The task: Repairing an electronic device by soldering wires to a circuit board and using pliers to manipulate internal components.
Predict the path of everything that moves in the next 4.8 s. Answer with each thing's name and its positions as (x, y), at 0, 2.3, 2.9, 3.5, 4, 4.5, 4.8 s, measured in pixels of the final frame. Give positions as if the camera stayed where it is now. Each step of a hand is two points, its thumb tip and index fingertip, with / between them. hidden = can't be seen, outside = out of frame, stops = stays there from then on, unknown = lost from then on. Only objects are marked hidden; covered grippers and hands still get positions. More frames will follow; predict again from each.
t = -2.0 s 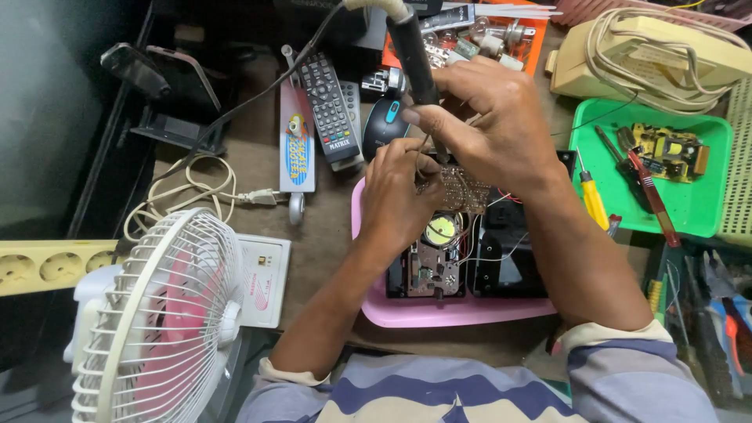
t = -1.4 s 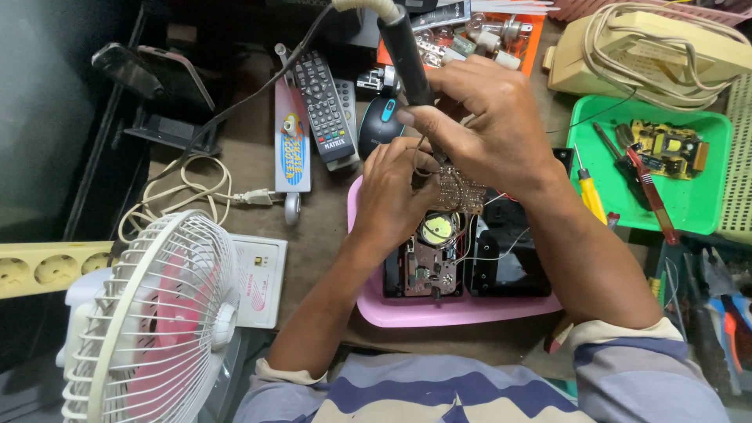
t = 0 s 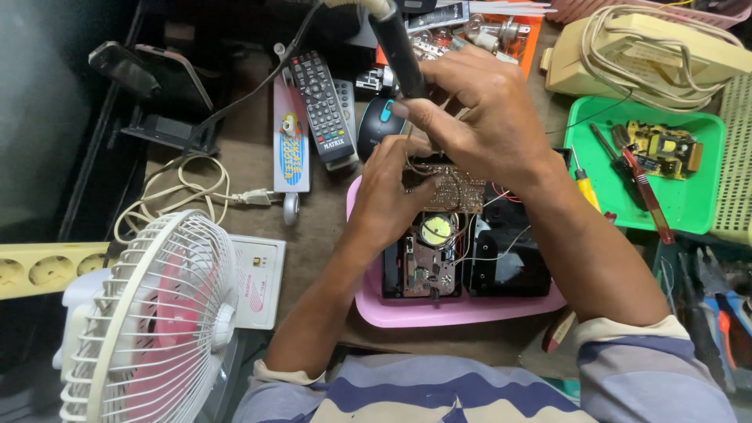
black-handled soldering iron: (409, 78) (348, 13) outside (375, 41) (450, 50) (417, 1) (410, 39)
left hand: (436, 183)/(430, 154) (132, 223)/(162, 197) (126, 215)/(143, 207) (105, 227)/(110, 239) (116, 212)/(118, 175) (132, 242)/(132, 220) (120, 241)/(124, 241)
right hand: (397, 105)/(406, 83) (302, 25)/(343, 29) (369, 12)/(420, 22) (371, 68)/(380, 38) (444, 74)/(451, 46) (407, 23)/outside (406, 62)/(408, 31)

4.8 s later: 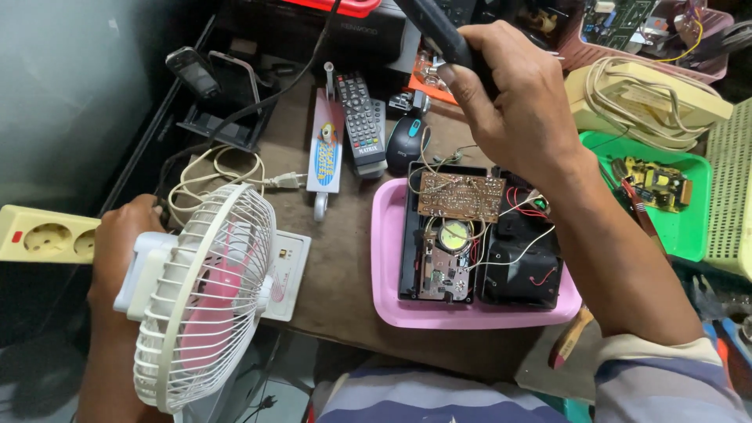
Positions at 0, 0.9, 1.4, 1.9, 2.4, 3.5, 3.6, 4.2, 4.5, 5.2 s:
black-handled soldering iron: (456, 49) (486, 64) (430, 180) (439, 195) hidden (366, 209) (362, 207) (358, 206) (349, 209) (384, 213)
orange-handled needle-nose pliers: (717, 341) (717, 341) (717, 341) (717, 341) (717, 341) (717, 341) (717, 341) (717, 341) (709, 349) (721, 370)
left hand: (156, 221)/(158, 222) (116, 231)/(116, 219) outside/(430, 422) (54, 308)/(60, 303) (460, 291)/(438, 190) (378, 224)/(364, 207) (373, 221)/(360, 205) (371, 218)/(355, 205) (362, 222)/(347, 209) (394, 227)/(385, 203)
right hand: (451, 67)/(454, 44) (481, 83)/(481, 73) (432, 197)/(430, 169) (441, 204)/(437, 177) (427, 277)/(442, 233) (678, 330)/(677, 323) (721, 343)/(723, 335) (720, 363)/(717, 361) (719, 378)/(738, 373) (722, 391)/(726, 388)

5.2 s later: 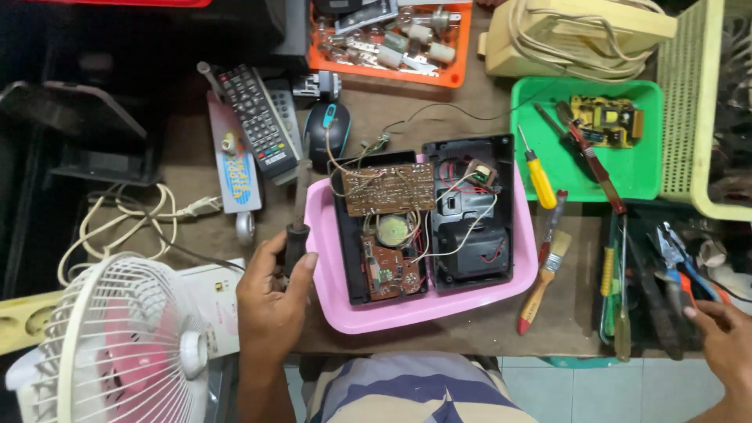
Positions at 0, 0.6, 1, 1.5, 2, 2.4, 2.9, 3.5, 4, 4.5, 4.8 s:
black-handled soldering iron: (296, 241) (320, 249) (324, 255) (331, 253) (335, 272) (348, 282) (355, 287) (376, 253) (332, 262) (319, 250) (324, 247)
orange-handled needle-nose pliers: (686, 286) (691, 276) (621, 272) (449, 264) (384, 271) (385, 295) (395, 276) (411, 263) (456, 284) (570, 216) (509, 160)
left hand: (309, 256)/(297, 227) (331, 270)/(316, 235) (330, 276)/(318, 241) (347, 270)/(337, 261) (361, 287)/(335, 278) (371, 306)/(357, 280) (372, 302)/(336, 210) (370, 328)/(353, 261) (296, 297)/(310, 256) (313, 289)/(307, 256) (323, 285)/(316, 253)
right hand: (689, 306)/(693, 301) (698, 301)/(707, 295) unknown

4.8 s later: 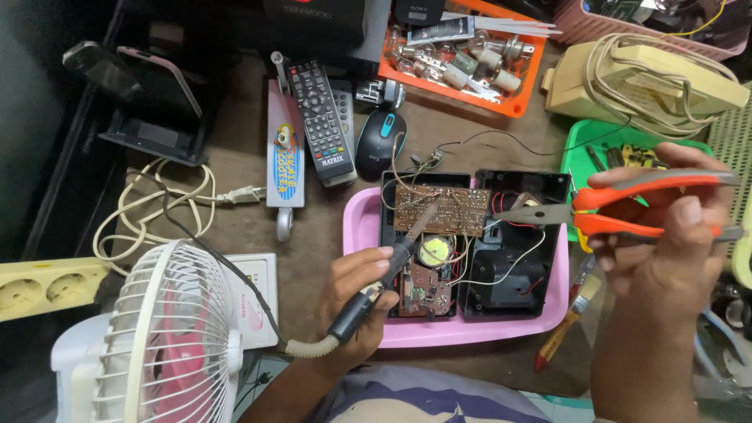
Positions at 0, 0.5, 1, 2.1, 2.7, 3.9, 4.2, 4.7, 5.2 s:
black-handled soldering iron: (394, 263) (394, 259) (395, 258) (394, 256) (392, 253) (376, 238) (386, 242) (396, 242) (398, 249)
orange-handled needle-nose pliers: (597, 211) (531, 170) (522, 163) (499, 145) (503, 150) (428, 192) (431, 183) (461, 163) (517, 141)
left hand: (389, 303)/(383, 267) (389, 301)/(382, 267) (391, 301)/(382, 266) (390, 292)/(384, 261) (387, 292)/(380, 261) (417, 226)/(394, 202) (415, 235)/(402, 194) (441, 229)/(418, 205) (415, 265)/(394, 240)
right hand: (687, 201)/(670, 158) (570, 152)/(583, 121) (557, 140)/(556, 119) (495, 151)/(517, 90) (497, 127)/(502, 106) (474, 163)/(460, 112) (399, 279)/(428, 130) (480, 174)/(465, 116) (559, 142)/(529, 67)

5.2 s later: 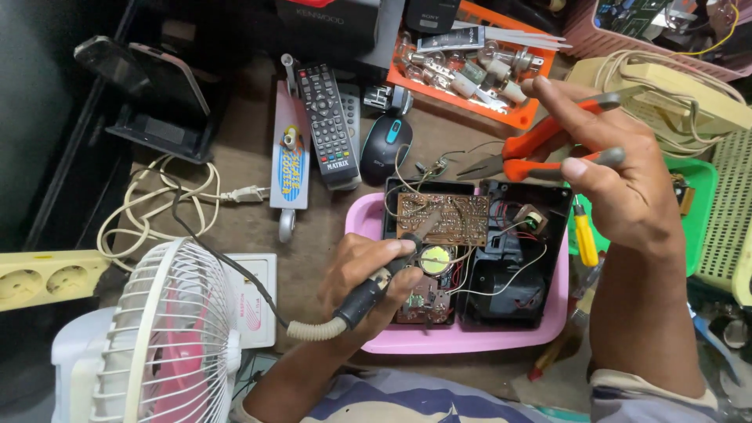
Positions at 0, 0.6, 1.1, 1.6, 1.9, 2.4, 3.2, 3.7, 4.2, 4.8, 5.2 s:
black-handled soldering iron: (399, 258) (399, 255) (399, 252) (396, 253) (397, 252) (395, 254) (400, 256) (403, 258) (407, 264) (415, 268) (414, 269)
orange-handled needle-nose pliers: (522, 157) (497, 153) (480, 134) (464, 128) (460, 127) (455, 130) (465, 132) (472, 133) (484, 140) (496, 143) (495, 144)
left hand: (415, 275)/(396, 250) (417, 267)/(396, 246) (419, 268)/(395, 242) (418, 268)/(396, 244) (419, 269)/(397, 246) (417, 269)/(393, 249) (422, 275)/(396, 254) (428, 272)/(398, 250) (431, 261)/(413, 258) (442, 265)/(421, 263) (441, 266)/(422, 264)
right hand: (563, 161)/(536, 85) (540, 146)/(489, 85) (517, 107)/(456, 71) (490, 86)/(430, 74) (484, 82)/(424, 77) (475, 95)/(426, 4) (468, 97)/(450, 72) (479, 92)/(468, 76) (497, 94)/(493, 77) (519, 90)/(512, 86) (521, 97)/(513, 82)

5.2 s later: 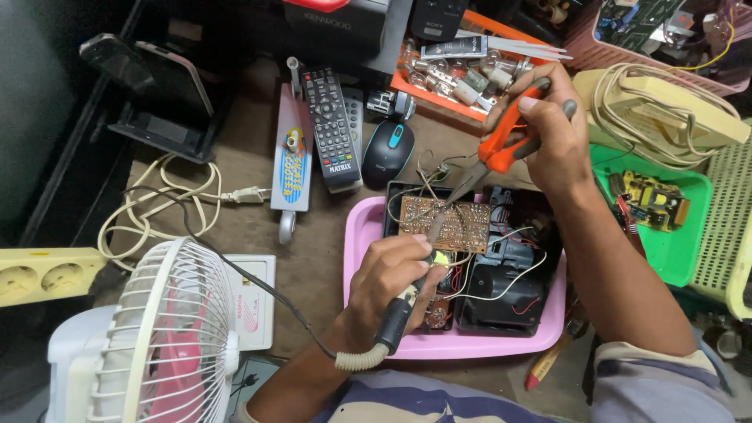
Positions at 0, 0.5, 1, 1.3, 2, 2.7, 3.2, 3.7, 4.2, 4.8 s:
orange-handled needle-nose pliers: (498, 150) (509, 160) (512, 166) (511, 165) (509, 170) (513, 160) (520, 168) (515, 169) (504, 199) (529, 212)
right hand: (525, 105)/(517, 90) (543, 131)/(526, 94) (550, 155)/(529, 97) (550, 152)/(531, 104) (545, 135)/(537, 119) (566, 105)/(543, 110) (585, 118)/(567, 112) (570, 136)/(559, 118) (534, 206)/(537, 167) (546, 237)/(557, 171)

